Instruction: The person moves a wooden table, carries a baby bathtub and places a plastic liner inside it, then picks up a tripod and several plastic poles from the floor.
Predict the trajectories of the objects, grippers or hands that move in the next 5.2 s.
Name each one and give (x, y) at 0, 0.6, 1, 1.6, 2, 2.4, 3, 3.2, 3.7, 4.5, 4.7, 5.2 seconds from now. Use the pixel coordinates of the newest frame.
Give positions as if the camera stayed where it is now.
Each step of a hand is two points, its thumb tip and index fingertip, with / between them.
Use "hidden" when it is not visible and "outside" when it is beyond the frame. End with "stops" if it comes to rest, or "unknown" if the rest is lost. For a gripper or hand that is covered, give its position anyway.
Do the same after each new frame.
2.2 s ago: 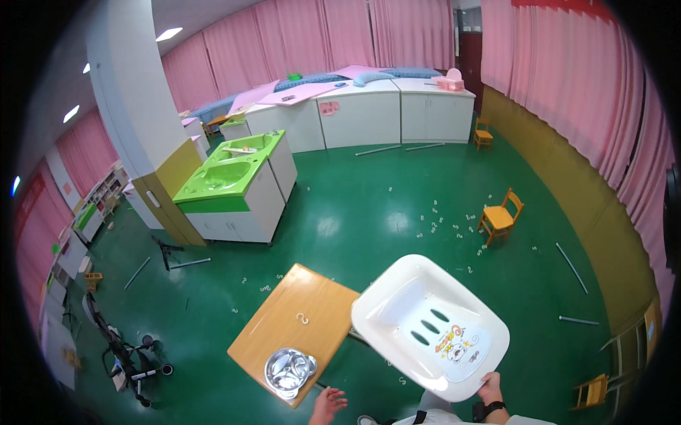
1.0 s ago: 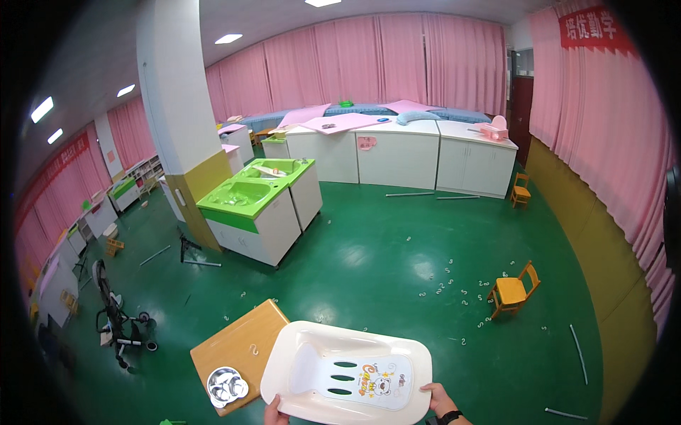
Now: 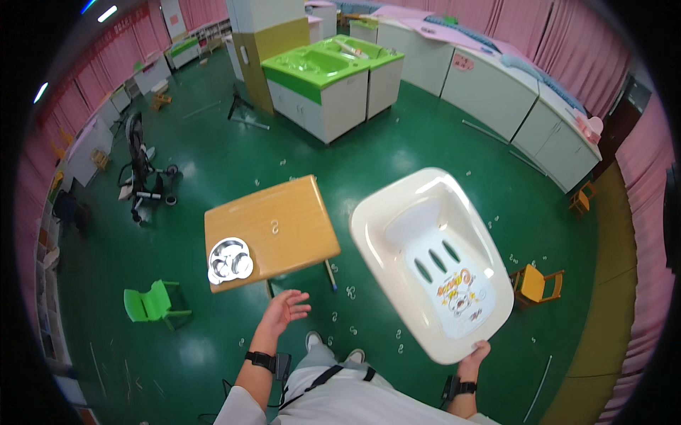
small cream plastic bath liner with bear print: (434, 266) (449, 221) (463, 192) (473, 130) (464, 98) (446, 66) (421, 49) (415, 41) (391, 31) (361, 26) (357, 24) (339, 22)
left hand: (290, 292)/(299, 294) (292, 245)/(299, 249) (320, 219)/(321, 224) (357, 165)/(358, 169) (409, 94)/(410, 99) (414, 59)/(415, 64) (392, 49)/(392, 51) (387, 41)/(388, 43) (367, 34)/(368, 37) (337, 29)/(337, 32) (334, 25)/(335, 28) (324, 20)/(326, 22)
right hand: (477, 344)/(475, 326) (474, 292)/(475, 277) (490, 244)/(490, 233) (499, 160)/(495, 158) (489, 117)/(485, 117) (474, 83)/(468, 83) (446, 54)/(442, 54) (439, 46)/(435, 46) (413, 32)/(408, 32) (378, 22)/(377, 24) (374, 20)/(373, 22) (362, 20)/(361, 21)

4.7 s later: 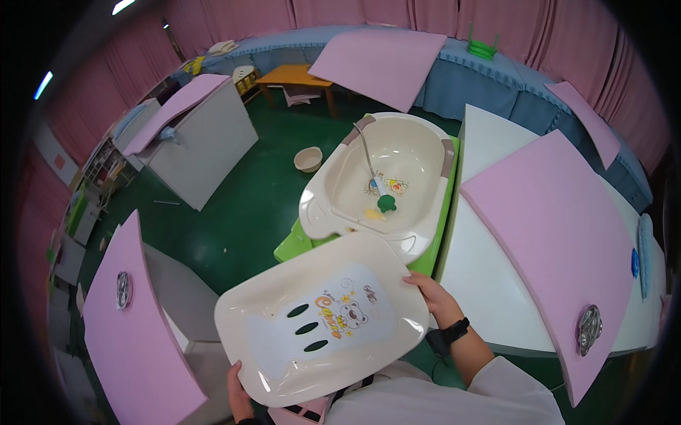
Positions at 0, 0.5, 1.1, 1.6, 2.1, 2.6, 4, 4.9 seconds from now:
small cream plastic bath liner with bear print: (321, 318) (233, 220) (218, 162) (270, 120) (312, 93) (336, 76) (374, 83) (385, 143)
green frog-shaped shower head: (385, 201) (385, 201) (385, 201) (392, 205) (386, 93) (356, 123) (355, 130) (335, 129)
left hand: (237, 362)/(246, 358) (181, 269)/(194, 264) (178, 194)/(189, 194) (231, 139)/(231, 137) (273, 100)/(280, 107) (300, 76)/(305, 83) (343, 72)/(349, 80) (376, 107)/(377, 118)
right hand: (402, 280)/(391, 274) (322, 231)/(317, 230) (383, 198)/(383, 205) (399, 207)/(395, 204) (377, 106)/(381, 109) (352, 136)/(358, 134) (350, 140)/(355, 143) (339, 147)/(340, 155)

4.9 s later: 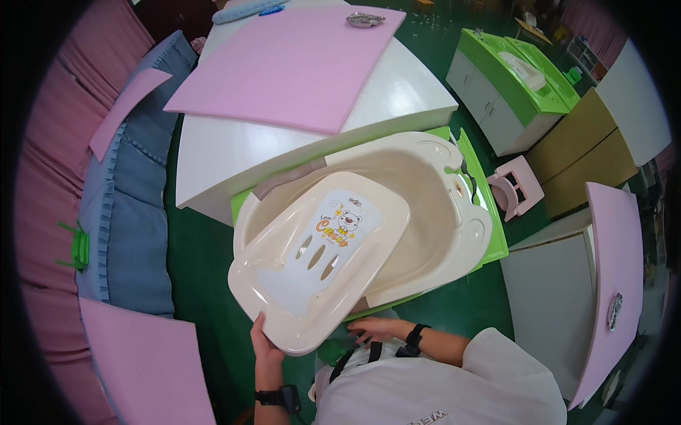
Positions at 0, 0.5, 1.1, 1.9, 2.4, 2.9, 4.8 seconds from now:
small cream plastic bath liner with bear print: (319, 258) (330, 251) (353, 231) (354, 237) (351, 231) (351, 231) (477, 241)
large cream baby bathtub with brown grips: (372, 218) (372, 218) (372, 218) (372, 218) (372, 218) (356, 227) (476, 253)
left hand: (261, 314)/(274, 307) (275, 309)/(285, 303) (287, 262)/(285, 263) (310, 275)/(297, 271) (280, 264)/(278, 261) (238, 271)/(238, 274) (460, 58)/(464, 66)
right hand: (350, 325)/(348, 327) (354, 296)/(347, 292) (340, 261)/(334, 261) (386, 266)/(396, 252) (433, 234)/(434, 228) (443, 202)/(458, 195) (450, 396)/(446, 397)

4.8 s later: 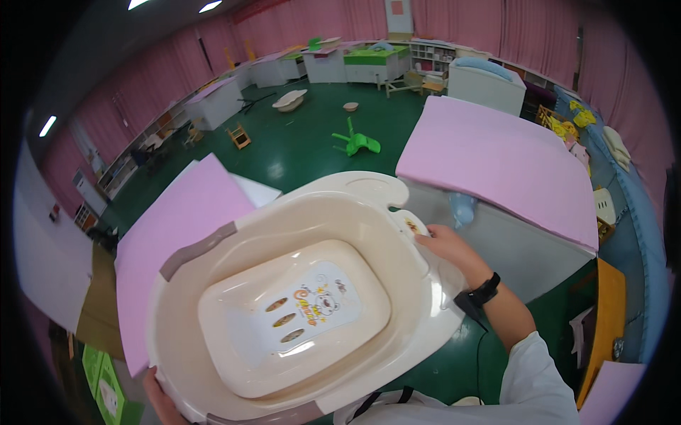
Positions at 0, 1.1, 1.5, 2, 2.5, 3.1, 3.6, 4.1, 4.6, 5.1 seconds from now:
small cream plastic bath liner with bear print: (294, 317) (316, 127) (338, 103) (377, 81) (413, 71) (460, 72) (502, 81) (536, 84) (555, 90) (555, 85)
large cream baby bathtub with brown grips: (303, 306) (323, 123) (345, 100) (383, 80) (417, 70) (462, 72) (502, 79) (535, 82) (554, 88) (555, 83)
left hand: (154, 374)/(158, 369) (233, 147)/(232, 146) (277, 108)/(276, 106) (326, 77)/(325, 76) (371, 61)/(370, 62) (427, 59)/(428, 62) (486, 67)/(488, 69) (533, 68)/(534, 70) (546, 74)/(547, 76) (538, 69)/(539, 70)
right hand: (417, 236)/(420, 235) (383, 116)/(382, 120) (398, 107)/(398, 109) (425, 94)/(427, 95) (453, 88)/(455, 89) (490, 91)/(493, 93) (524, 104)/(527, 107) (554, 102)/(555, 106) (580, 112)/(582, 115) (588, 109)/(590, 112)

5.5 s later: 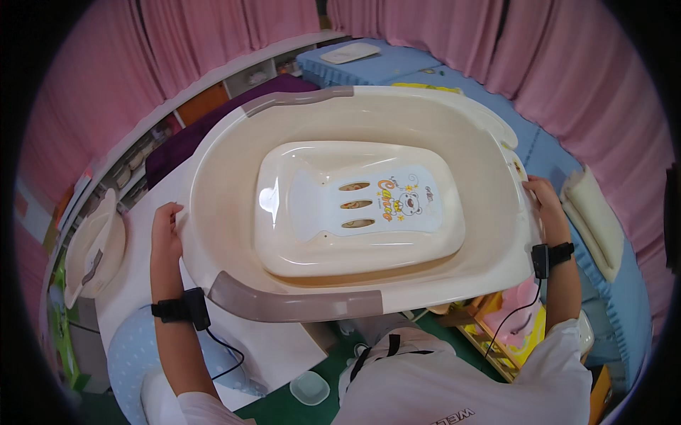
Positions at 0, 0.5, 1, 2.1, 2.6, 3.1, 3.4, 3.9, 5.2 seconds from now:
small cream plastic bath liner with bear print: (360, 208) (355, 191) (353, 187) (343, 180) (346, 187) (341, 185) (371, 189) (386, 179) hidden
large cream baby bathtub with brown grips: (360, 204) (350, 187) (360, 180) (369, 183) (355, 182) (356, 179) (382, 185) (428, 279) (428, 279)
left hand: (183, 206)/(183, 205) (176, 257)/(175, 256) (170, 250)/(174, 250) (179, 258)/(180, 255) (221, 275)/(210, 270) (223, 272)/(217, 272) (224, 277)/(220, 274) (211, 306)/(202, 306) (452, 369)/(451, 369)
right hand: (528, 186)/(527, 179) (469, 135)/(465, 129) (445, 127)/(441, 125) (469, 140)/(467, 134) (460, 135)/(455, 126) (416, 114)/(417, 104) (445, 125)/(443, 112) (487, 207)/(482, 204) (472, 327)/(470, 323)

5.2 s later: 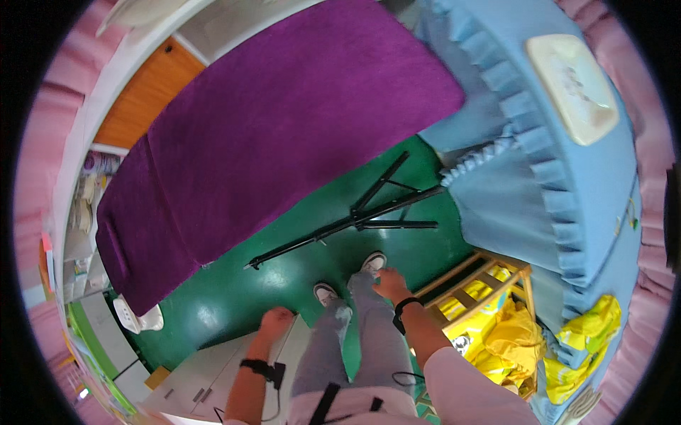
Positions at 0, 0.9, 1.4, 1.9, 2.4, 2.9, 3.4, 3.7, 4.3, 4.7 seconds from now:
black tripod stand: (340, 225) (331, 232) (268, 294) (224, 395) outside outside hidden hidden hidden hidden
left hand: (286, 315)/(287, 316) (275, 306)/(280, 306) (236, 317)/(238, 318) (211, 394)/(210, 396) outside outside unknown
right hand: (376, 284)/(380, 275) (335, 242)/(332, 233) (320, 290)/(315, 282) (309, 321)/(299, 309) (324, 380)/(308, 381) outside outside outside unknown

